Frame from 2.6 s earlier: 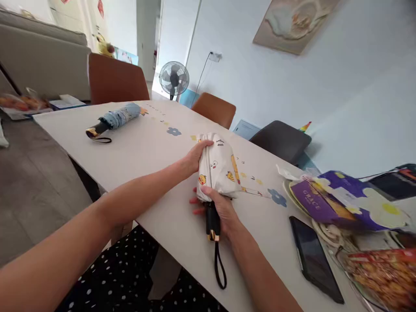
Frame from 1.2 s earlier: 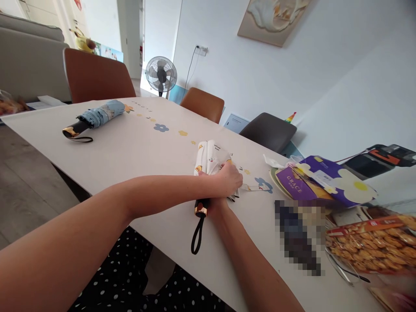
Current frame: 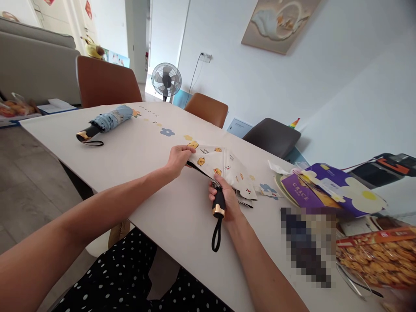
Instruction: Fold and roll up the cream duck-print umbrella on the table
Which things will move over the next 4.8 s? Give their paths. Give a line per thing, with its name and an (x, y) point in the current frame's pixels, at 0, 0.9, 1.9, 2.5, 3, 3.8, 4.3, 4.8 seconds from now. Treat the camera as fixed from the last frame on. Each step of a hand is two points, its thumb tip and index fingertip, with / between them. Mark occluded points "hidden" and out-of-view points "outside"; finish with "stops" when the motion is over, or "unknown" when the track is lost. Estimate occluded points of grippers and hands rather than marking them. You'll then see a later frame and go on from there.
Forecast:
cream duck-print umbrella: (220, 172) (219, 173) (214, 174) (209, 173) (205, 175) (210, 178) (212, 177) (213, 176)
left hand: (192, 156)/(196, 153) (194, 154)/(199, 149) (221, 155)/(224, 160) (215, 155)/(212, 158) (207, 149)/(208, 150) (228, 168)/(236, 162) (238, 201)/(243, 199) (247, 187)/(255, 190)
right hand: (216, 174)/(215, 178) (213, 177)/(214, 182) (205, 180)/(203, 191) (203, 176)/(203, 180) (198, 178)/(197, 179) (204, 178)/(203, 182) (208, 178)/(209, 185) (213, 173)/(209, 182)

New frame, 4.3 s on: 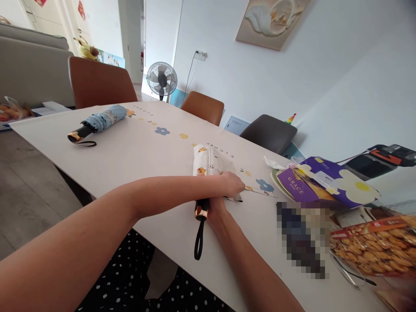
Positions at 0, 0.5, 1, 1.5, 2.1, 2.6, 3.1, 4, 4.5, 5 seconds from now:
left hand: (233, 196)/(238, 195) (242, 182)/(249, 185) (204, 142)/(208, 139) (179, 150)/(186, 144) (183, 155)/(182, 155) (175, 148)/(179, 146) (164, 138)/(166, 139) (215, 155)/(209, 155) (211, 152)/(215, 153) (207, 145)/(210, 147)
right hand: (201, 174)/(203, 181) (206, 169)/(203, 178) (199, 172)/(198, 176) (200, 174)/(198, 180) (202, 172)/(201, 178) (212, 168)/(201, 178) (209, 172)/(211, 179) (203, 175)/(201, 183) (196, 178)/(195, 186) (192, 179)/(193, 190)

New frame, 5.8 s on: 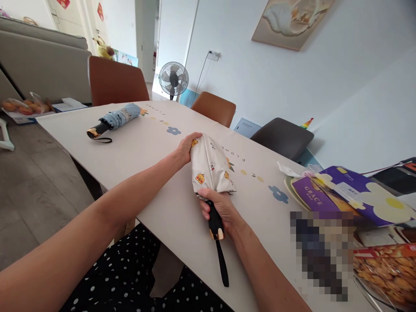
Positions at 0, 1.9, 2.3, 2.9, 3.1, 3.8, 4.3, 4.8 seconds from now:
cream duck-print umbrella: (209, 177) (223, 179) (224, 179) (226, 178) (226, 177) (229, 174) (227, 175) (225, 175)
left hand: (204, 133)/(202, 137) (249, 214)/(253, 209) (264, 221)/(262, 212) (265, 169)/(268, 175) (227, 153)/(234, 158) (199, 157)/(204, 159) (214, 159)/(219, 154) (229, 163)/(223, 164)

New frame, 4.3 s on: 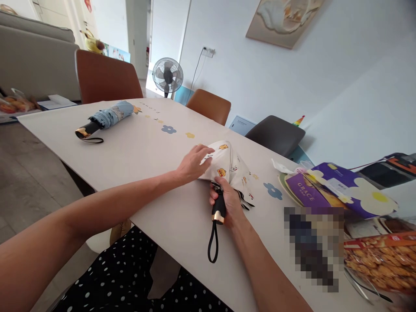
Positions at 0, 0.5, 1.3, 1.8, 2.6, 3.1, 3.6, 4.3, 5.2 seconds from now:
cream duck-print umbrella: (223, 174) (222, 174) (210, 176) (208, 174) (204, 178) (213, 176) stops
left hand: (210, 158)/(215, 153) (225, 162)/(219, 163) (213, 150)/(218, 153) (212, 148)/(217, 152) (201, 137)/(204, 142) (216, 158)/(216, 162) (216, 160)/(216, 165) (215, 161)/(215, 164) (218, 163)/(215, 164)
right hand: (217, 176)/(216, 182) (213, 178)/(212, 182) (202, 181)/(198, 194) (201, 180)/(198, 192) (197, 185)/(200, 198) (207, 178)/(203, 189) (205, 179)/(202, 191) (206, 178)/(201, 191) (200, 178)/(199, 187)

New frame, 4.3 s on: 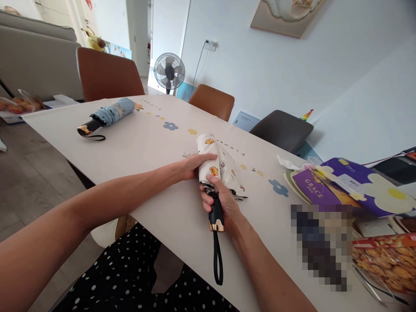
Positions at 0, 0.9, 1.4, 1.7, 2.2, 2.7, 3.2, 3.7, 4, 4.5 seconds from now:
cream duck-print umbrella: (214, 173) (212, 173) (213, 175) (217, 174) (219, 174) (219, 174) (221, 174) (223, 175) (222, 172) (229, 172)
left hand: (218, 157)/(218, 161) (221, 160)/(218, 161) (221, 159)/(222, 166) (222, 160)/(214, 158) (242, 191)/(243, 192) (242, 199)/(241, 191) (255, 173)/(251, 179) (214, 138)/(218, 128) (191, 149)/(196, 141) (190, 151)/(195, 145)
right hand: (208, 175)/(204, 188) (202, 175)/(201, 184) (204, 176)/(196, 182) (207, 175)/(205, 184) unknown

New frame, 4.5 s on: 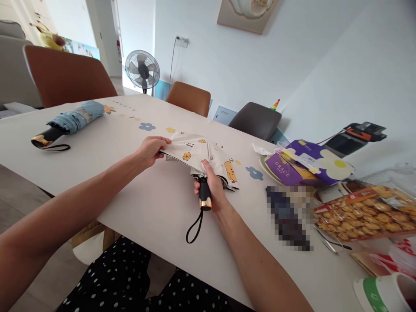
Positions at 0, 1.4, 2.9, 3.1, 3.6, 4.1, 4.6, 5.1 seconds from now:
cream duck-print umbrella: (205, 165) (199, 166) (192, 164) (191, 165) (184, 169) (181, 169) (187, 170) (186, 168)
left hand: (165, 149)/(170, 143) (199, 158)/(199, 151) (197, 147)/(198, 149) (196, 144)/(198, 148) (179, 131)/(180, 135) (173, 128)/(173, 131) (186, 139)/(191, 145) (185, 138)/(189, 141)
right hand: (205, 161)/(198, 173) (189, 169)/(190, 175) (182, 171)/(183, 174) (182, 173)/(184, 177) (174, 179)/(178, 181) (173, 180)/(178, 179) (178, 176)/(181, 182) (179, 174)/(179, 175)

